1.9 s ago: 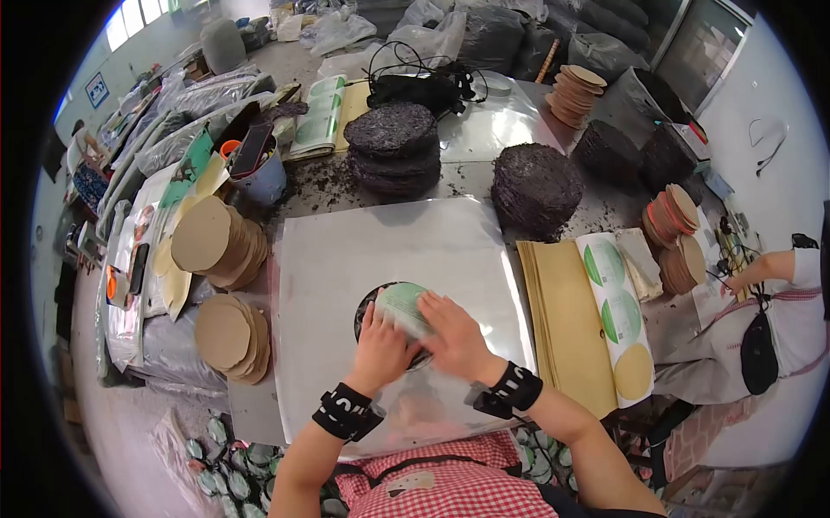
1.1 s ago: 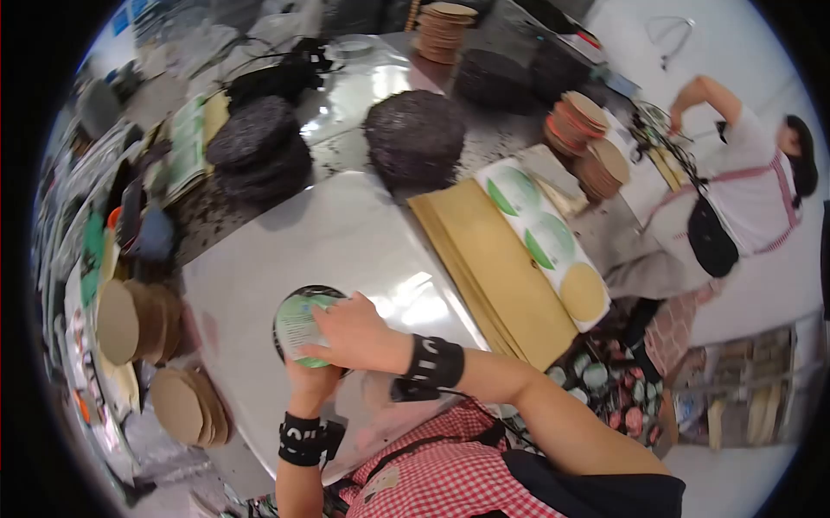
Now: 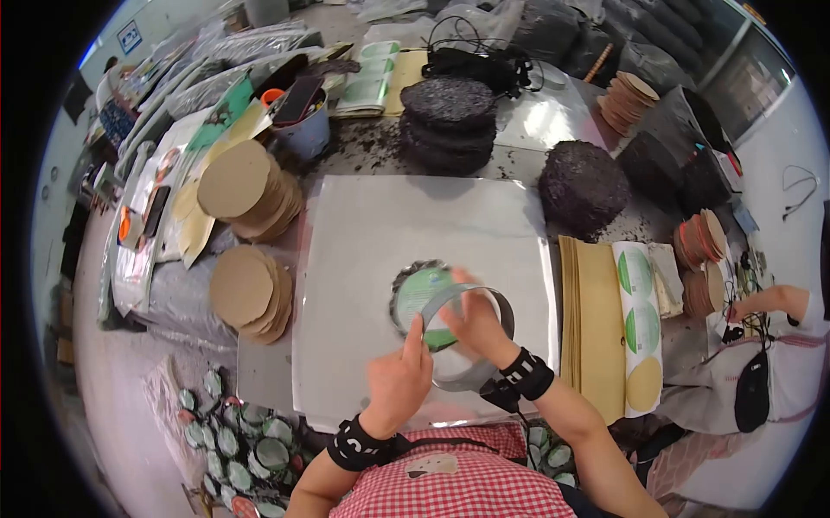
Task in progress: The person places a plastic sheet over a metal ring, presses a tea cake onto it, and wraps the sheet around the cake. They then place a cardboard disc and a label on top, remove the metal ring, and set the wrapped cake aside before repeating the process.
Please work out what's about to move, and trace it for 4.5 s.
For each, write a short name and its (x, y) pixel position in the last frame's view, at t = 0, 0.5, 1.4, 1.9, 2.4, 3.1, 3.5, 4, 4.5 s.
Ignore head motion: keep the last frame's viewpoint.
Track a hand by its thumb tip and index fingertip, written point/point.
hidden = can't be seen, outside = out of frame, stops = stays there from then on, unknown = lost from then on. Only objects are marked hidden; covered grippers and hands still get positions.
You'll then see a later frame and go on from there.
metal ring: (467, 337) (419, 339) (435, 291) stops
cardboard disc: (241, 286) (241, 286) (241, 286) (241, 279) (241, 280) (239, 281) (279, 274) hidden hidden
dark round tea cake: (585, 177) (585, 177) (585, 177) (588, 178) (588, 171) (587, 173) (647, 165) (430, 282) (426, 287)
left hand: (423, 348)/(418, 317) (339, 401)/(333, 395) (323, 366)/(318, 351) (262, 297)/(263, 287) (263, 297)/(264, 288) (263, 298)/(262, 294) (288, 301)/(291, 291) (407, 358)/(418, 348) (415, 324)/(412, 263)
right hand: (442, 305)/(448, 280) (455, 379)/(460, 342) (559, 312)/(564, 298) (584, 197)/(590, 196) (604, 187)/(600, 190) (598, 186)/(596, 186) (658, 181)/(657, 177) (441, 346)/(443, 315) (437, 284)/(439, 264)

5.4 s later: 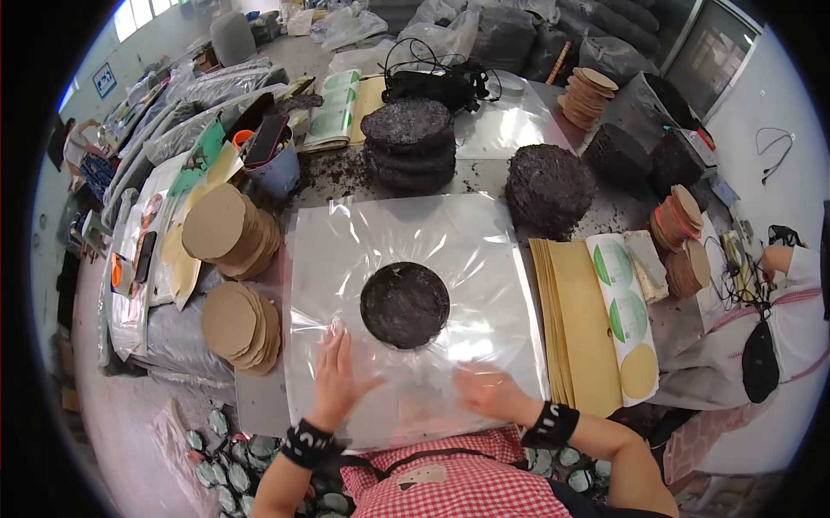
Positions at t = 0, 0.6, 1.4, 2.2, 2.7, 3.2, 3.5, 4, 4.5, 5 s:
clear plastic sheet: (409, 317) (394, 282) (391, 282) (398, 308) (401, 314) (412, 321) stops
dark round tea cake: (405, 306) (402, 313) (404, 316) (399, 318) (402, 319) (411, 321) stops
round green label: (630, 316) (630, 316) (630, 316) (630, 316) (630, 316) (630, 316) (630, 316) (634, 316) (638, 313) (692, 318)
left hand: (381, 376)/(361, 350) (409, 338)/(388, 310) (398, 311)/(369, 270) (404, 328)/(398, 309) (420, 346)/(409, 303) (425, 348)/(412, 307) unknown
right hand: (457, 403)/(453, 379) (408, 314)/(397, 290) (394, 306)/(400, 272) (389, 320)/(385, 314) (420, 328)/(417, 318) (556, 301)/(557, 293) (615, 331)/(618, 318) (617, 328)/(621, 322) (617, 324)/(620, 320) (712, 327)/(710, 322)

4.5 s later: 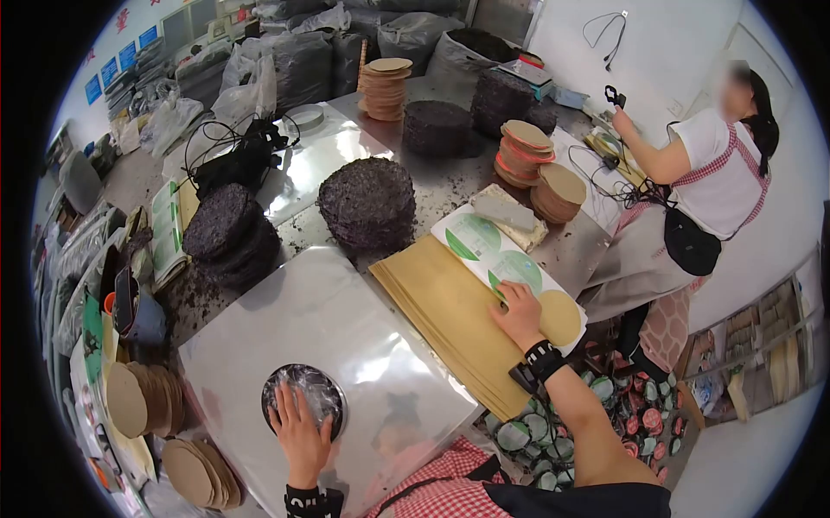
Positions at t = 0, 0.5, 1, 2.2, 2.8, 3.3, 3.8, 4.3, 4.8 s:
metal ring: (303, 404) (303, 404) (303, 404) (318, 425) (323, 486) outside (288, 397) stops
clear plastic sheet: (303, 404) (300, 406) (293, 408) outside hidden hidden hidden hidden hidden
dark round tea cake: (303, 404) (300, 406) (293, 408) outside hidden hidden hidden hidden hidden
round green label: (515, 275) (583, 240) (295, 406) outside hidden hidden hidden hidden hidden
cardboard disc: (126, 399) (126, 399) (126, 399) (126, 399) (126, 399) (126, 399) (126, 399) (127, 401) (232, 424)
left hand: (329, 421)/(295, 391) (329, 420)/(295, 388) (326, 421)/(306, 392) (307, 472)/(294, 464) (313, 515)/(306, 512) (295, 501)/(291, 502) (245, 484)/(239, 482) (114, 421)/(109, 413) (233, 458)/(224, 442)
right hand: (500, 296)/(501, 290) (611, 235)/(606, 231) (322, 437)/(297, 394) (304, 447)/(296, 436) (373, 493)/(352, 476) (379, 515)/(352, 506) (405, 461)/(380, 443) (413, 387)/(405, 382) (347, 219)/(352, 217)

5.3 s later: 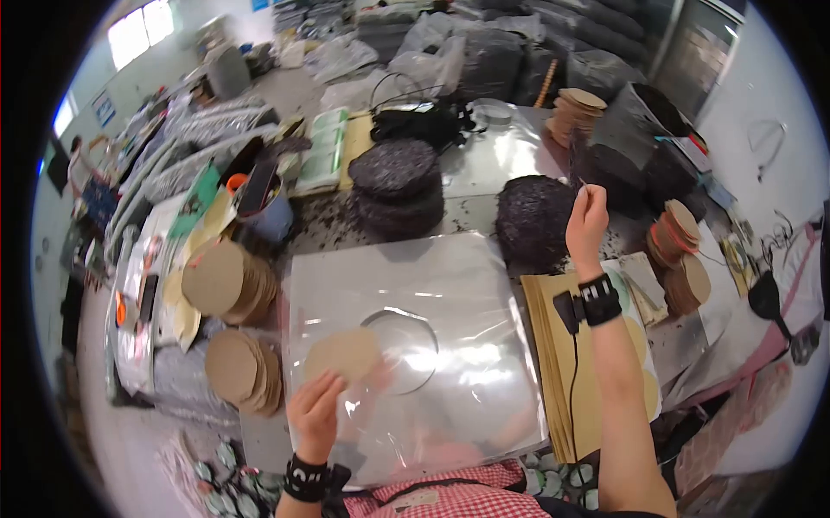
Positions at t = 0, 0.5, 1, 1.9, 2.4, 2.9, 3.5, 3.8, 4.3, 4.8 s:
clear plastic sheet: (409, 356) (409, 356) (409, 356) (402, 360) (400, 332) (384, 329) (396, 325) (389, 350) (397, 360) (397, 367)
dark round tea cake: (578, 162) (379, 348) (397, 351) (396, 356) (396, 356) (394, 360) (395, 358) (395, 357) (393, 365) (386, 368)
left hand: (335, 390)/(339, 376) (381, 409)/(382, 390) (393, 378)/(381, 328) (357, 464)/(355, 459) (411, 392)/(393, 376) (389, 381)/(364, 359) (407, 368)/(391, 355) (401, 370)/(383, 353) (395, 378)/(385, 348) (411, 387)/(400, 350)
right hand: (581, 191)/(581, 192) (398, 395)/(399, 361) (409, 351)/(403, 326) (482, 439)/(488, 432) (437, 397)/(466, 345) (400, 367)/(395, 356) (422, 343)/(425, 319) (393, 323)/(387, 301) (388, 361)/(391, 361) (405, 388)/(397, 372)

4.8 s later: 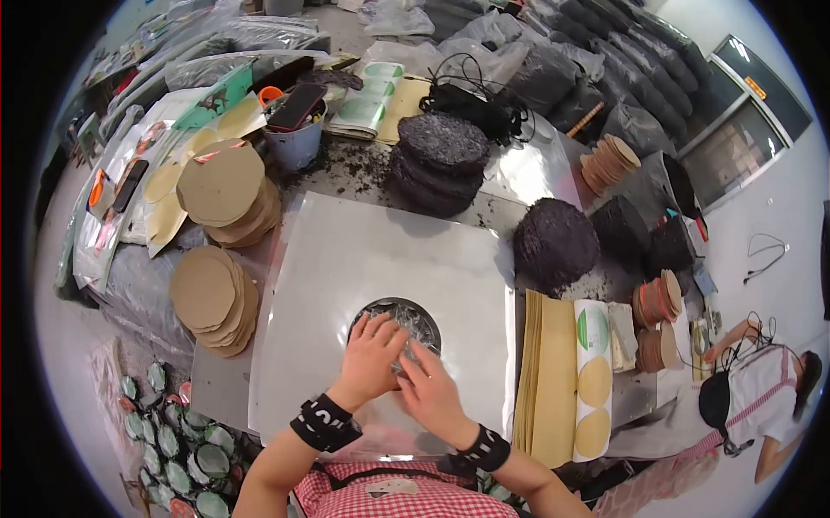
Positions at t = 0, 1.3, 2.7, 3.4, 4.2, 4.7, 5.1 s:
metal ring: (394, 343) (394, 343) (394, 343) (419, 379) (364, 426) (340, 447) (328, 446)
clear plastic sheet: (394, 343) (403, 341) (396, 341) (293, 427) hidden hidden hidden
dark round tea cake: (394, 343) (406, 341) (396, 341) (293, 427) hidden hidden hidden
round green label: (593, 329) (602, 330) (395, 340) (293, 427) hidden hidden hidden
left hand: (403, 367)/(405, 327) (418, 370)/(410, 316) (348, 339)/(344, 317) (378, 395)/(370, 365) (313, 439)/(304, 425) (300, 393)/(301, 388) (316, 389)/(314, 386)
right hand: (406, 368)/(403, 350) (580, 338)/(583, 329) (373, 355)/(378, 312) (376, 382)/(372, 378) (410, 459)/(408, 444) (386, 470)/(380, 450) (376, 458)/(370, 439)

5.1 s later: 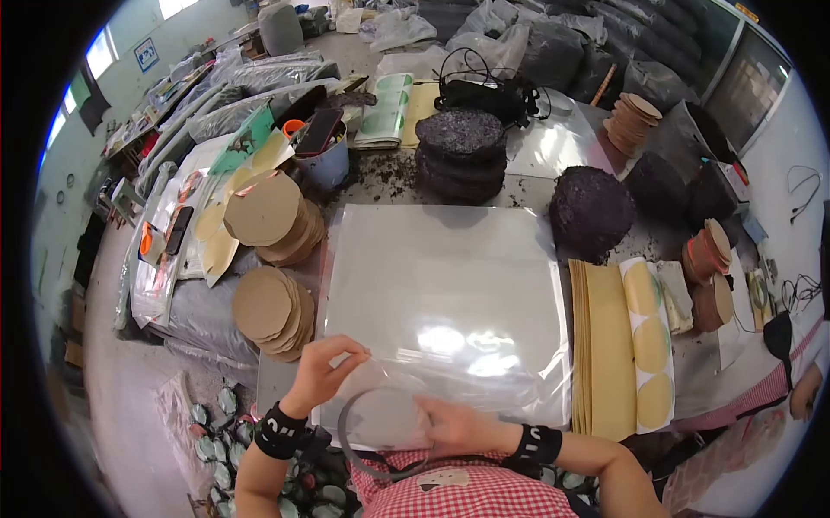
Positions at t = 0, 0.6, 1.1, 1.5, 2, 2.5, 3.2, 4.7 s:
metal ring: (386, 433) (441, 314) (602, 325) (494, 331) (474, 342) (483, 345) (440, 314) (445, 312)
cardboard disc: (262, 208) (262, 208) (262, 208) (262, 208) (262, 208) (262, 208) (262, 208) (445, 318)
dark round tea cake: (593, 203) (593, 203) (593, 203) (593, 203) (593, 203) (593, 203) (593, 203) (609, 170)
left hand: (367, 373)/(365, 370) (358, 372)/(360, 369) (370, 415)/(366, 409) (375, 420)/(372, 415) (373, 411)/(371, 403) (349, 402)/(348, 398) (348, 396)/(352, 373) (430, 348)/(438, 336)
right hand: (432, 440)/(425, 421) (459, 382)/(469, 345) (596, 370)/(612, 365) (515, 388)/(533, 371) (492, 386)/(503, 369) (497, 388)/(508, 371) (470, 374)/(475, 340) (616, 190)/(614, 191)

